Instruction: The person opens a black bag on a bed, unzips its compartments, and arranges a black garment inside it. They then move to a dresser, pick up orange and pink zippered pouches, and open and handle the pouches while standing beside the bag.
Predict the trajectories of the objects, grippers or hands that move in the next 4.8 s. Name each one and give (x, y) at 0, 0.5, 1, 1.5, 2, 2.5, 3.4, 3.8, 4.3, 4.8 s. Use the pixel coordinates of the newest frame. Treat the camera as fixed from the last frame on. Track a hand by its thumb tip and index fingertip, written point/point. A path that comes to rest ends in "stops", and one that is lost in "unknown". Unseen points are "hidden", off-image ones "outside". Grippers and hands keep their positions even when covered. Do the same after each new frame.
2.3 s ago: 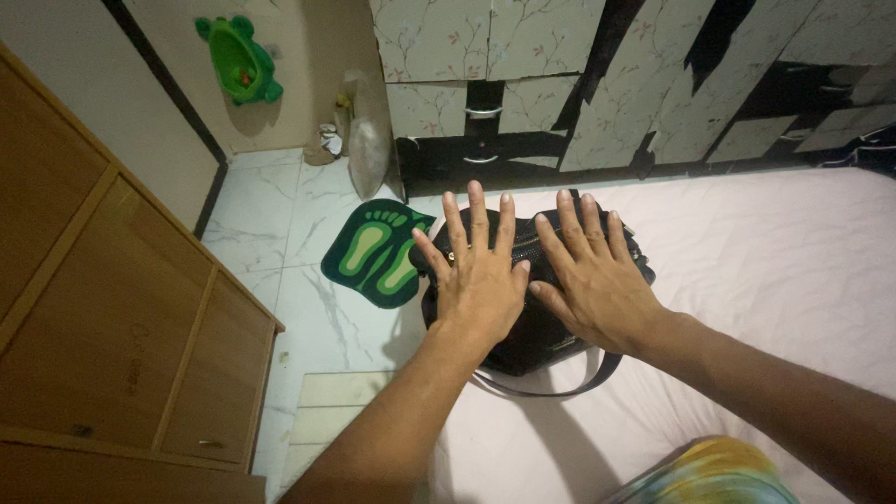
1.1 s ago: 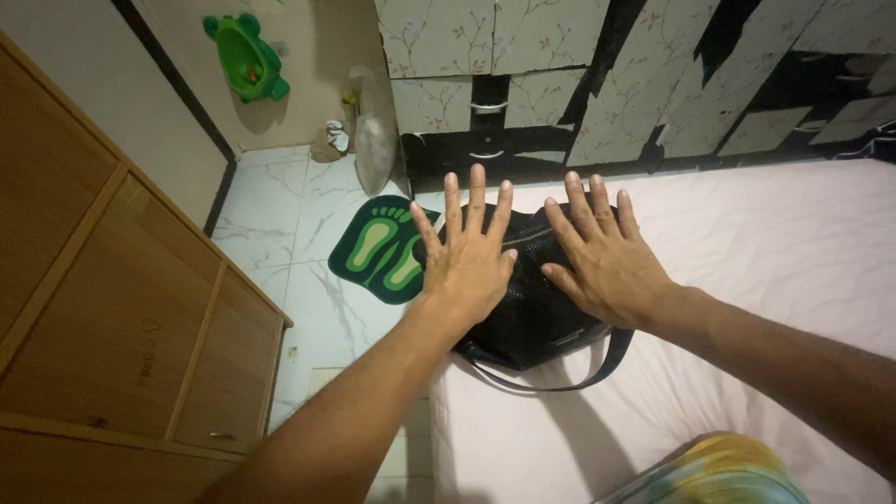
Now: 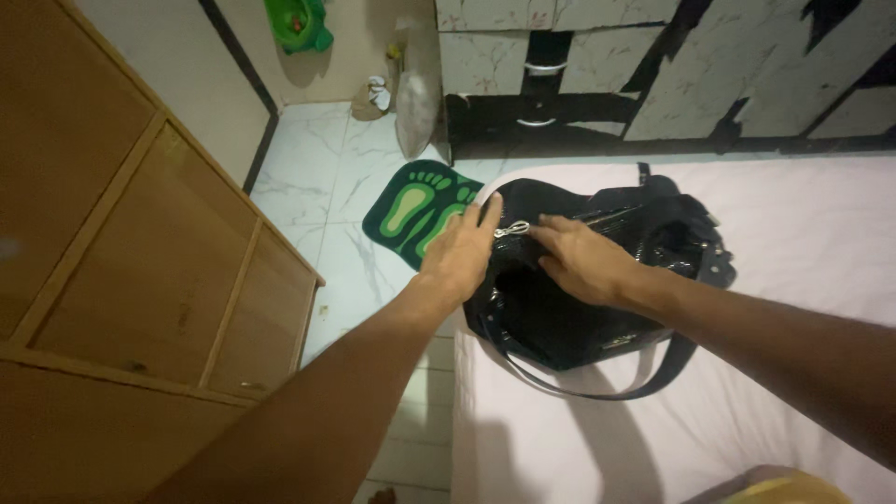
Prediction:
left hand: (477, 258)/(494, 198) (500, 239)/(516, 212) (506, 228)/(513, 197) (513, 234)/(521, 218) (522, 278)/(537, 272) (548, 226)/(551, 220) (537, 194)/(556, 195) (531, 225)/(535, 196) (558, 199)/(550, 186) (570, 198)/(603, 176)
right hand: (547, 264)/(533, 229) (517, 243)/(518, 234) (548, 210)/(562, 208) (709, 174)/(726, 182) (670, 209)/(657, 177) (652, 265)/(651, 267) (629, 280)/(602, 256) (632, 308)/(578, 277) (606, 300)/(587, 272) (634, 237)/(632, 231)

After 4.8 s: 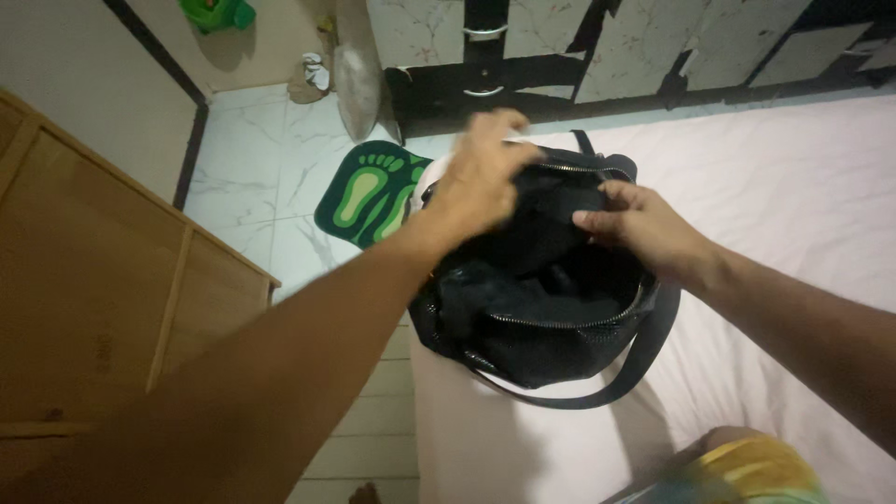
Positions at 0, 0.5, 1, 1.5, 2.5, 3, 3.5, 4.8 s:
black zippered handbag: (539, 269) (530, 259) (534, 252) (516, 252) (501, 253) (497, 256) (498, 262) (498, 269)
left hand: (509, 180)/(540, 154) (460, 183)/(445, 169) (472, 153)/(441, 132) (392, 124)/(375, 134) (351, 204)/(364, 199) (328, 227)/(333, 228) (378, 197)/(358, 175) (376, 182)/(400, 189)
right hand: (577, 215)/(576, 209) (595, 287)/(572, 276) (512, 244)/(515, 232) (471, 91)/(453, 104) (462, 218)/(454, 191) (459, 151)/(461, 147) (439, 186)/(441, 160) (422, 206)/(430, 206)

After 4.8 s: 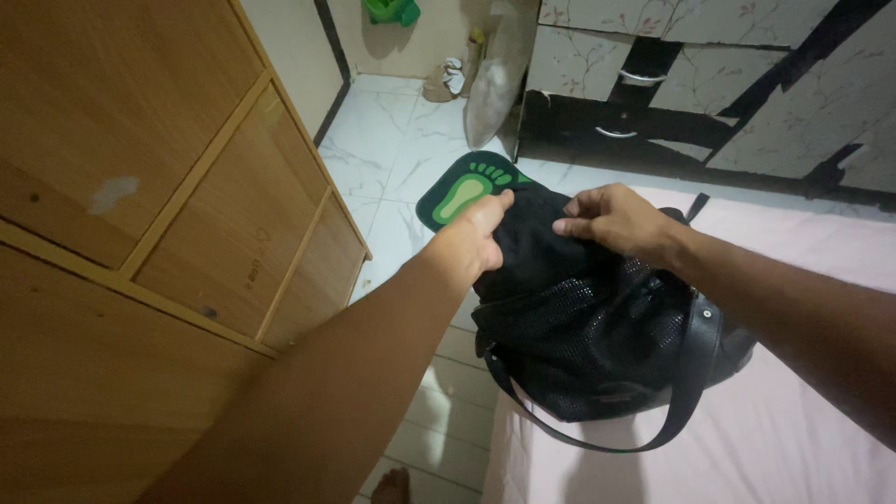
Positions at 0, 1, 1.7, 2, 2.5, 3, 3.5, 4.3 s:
black zippered handbag: (605, 308) (599, 300) (646, 268) (639, 260) (630, 259) (646, 271) (662, 261) (660, 267)
left hand: (510, 190)/(526, 203) (512, 146)/(511, 162) (539, 199)/(551, 180) (547, 187)/(550, 166) (495, 166)/(501, 147) (455, 193)/(461, 191) (493, 204)/(488, 177) (483, 190)/(483, 194)
right hand: (558, 225)/(562, 228) (556, 186)/(563, 200) (697, 189)/(683, 178) (667, 174)/(654, 135) (657, 285)/(624, 273) (677, 293)/(684, 289) (505, 196)/(512, 208) (507, 198)/(508, 203)

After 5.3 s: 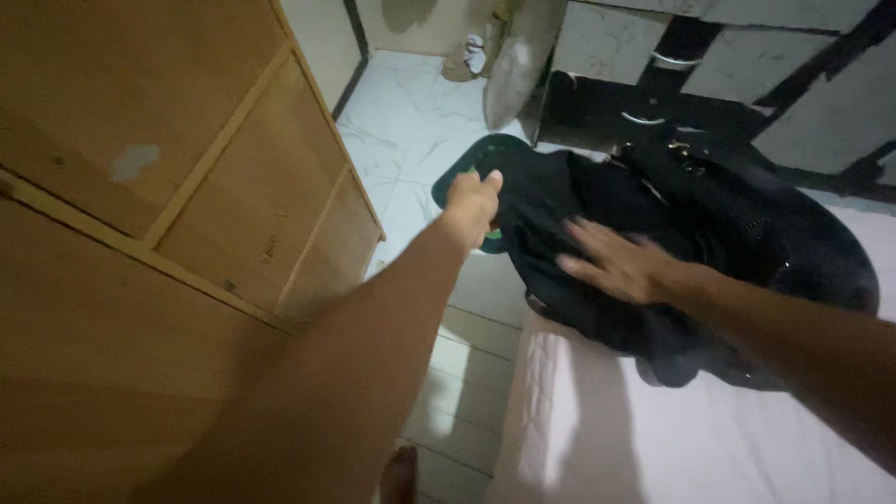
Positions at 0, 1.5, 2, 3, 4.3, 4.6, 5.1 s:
left hand: (497, 169)/(489, 174) (558, 250)/(559, 243) (555, 205)/(560, 210) (539, 196)/(542, 221) (540, 201)/(539, 173) (585, 215)/(585, 170) (498, 191)/(519, 226)
right hand: (565, 264)/(571, 220) (679, 205)/(659, 216) (667, 186)/(658, 206) (594, 193)/(581, 200) (571, 197)/(571, 198) (590, 185)/(585, 186) (585, 193)/(576, 192)

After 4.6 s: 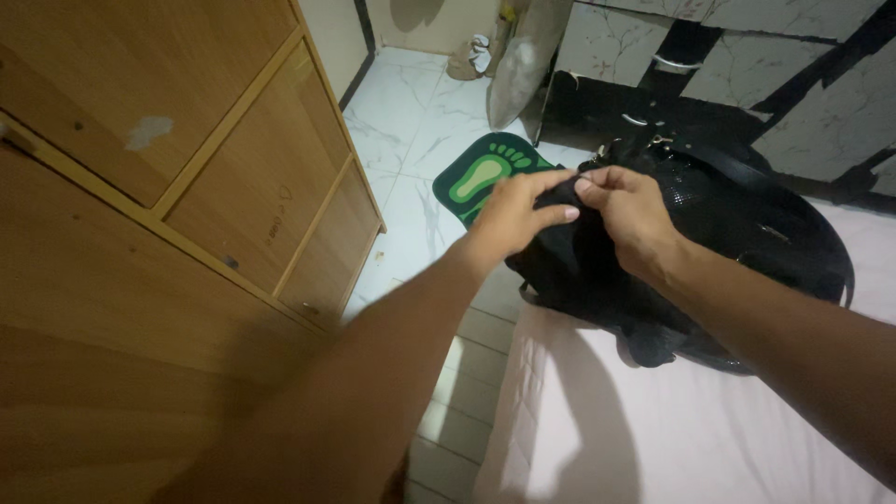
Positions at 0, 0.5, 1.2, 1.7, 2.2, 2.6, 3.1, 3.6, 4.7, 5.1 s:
left hand: (577, 212)/(577, 169) (491, 189)/(512, 224) (557, 142)/(552, 164) (576, 161)/(545, 164) (561, 157)/(566, 162) (618, 142)/(574, 138) (558, 129)/(568, 157) (522, 160)/(527, 123) (633, 145)/(650, 178) (673, 172)/(675, 199)
right hand: (581, 184)/(576, 185) (576, 191)/(568, 190) (603, 193)/(605, 216) (604, 190)/(594, 193) (673, 179)/(644, 178) (623, 186)/(627, 198) (712, 149)/(679, 159) (672, 212)/(670, 207) (648, 216)/(626, 207) (627, 219)/(599, 217)

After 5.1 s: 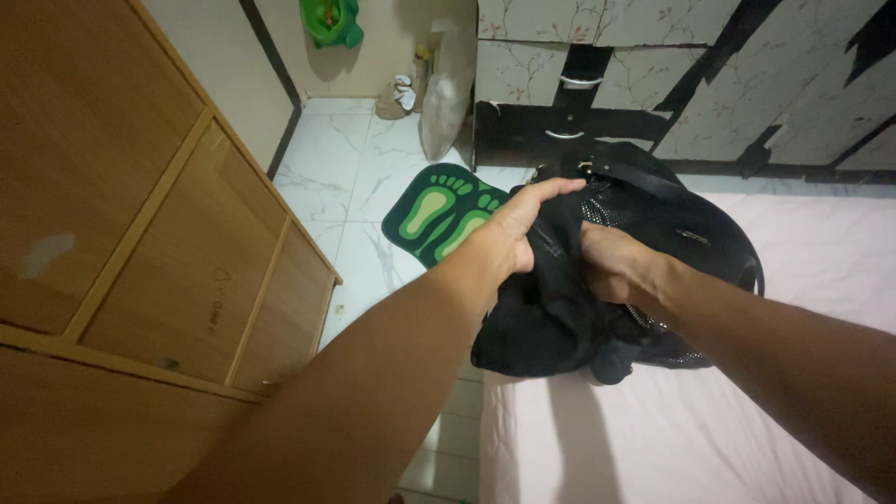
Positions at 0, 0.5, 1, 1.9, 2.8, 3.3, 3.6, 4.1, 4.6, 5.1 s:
black zippered handbag: (616, 263) (614, 270) (606, 266) (596, 266) (601, 265) (603, 264) (601, 266) (614, 261) (608, 250) (607, 256)
left hand: (579, 183)/(589, 206) (539, 219)/(524, 239) (547, 186)/(557, 208) (490, 179)/(490, 209) (542, 193)/(541, 198) (532, 180)/(523, 196) (535, 177)/(531, 186) (472, 266)/(457, 266) (465, 217)/(525, 224) (493, 257)/(502, 280)
right hand: (554, 231)/(530, 234) (588, 207)/(579, 199) (571, 216)/(548, 219) (621, 179)/(615, 188) (575, 178)/(565, 182) (599, 161)/(579, 160) (550, 169)/(554, 171) (603, 134)/(593, 138) (569, 258)/(562, 246) (570, 225)/(562, 227)

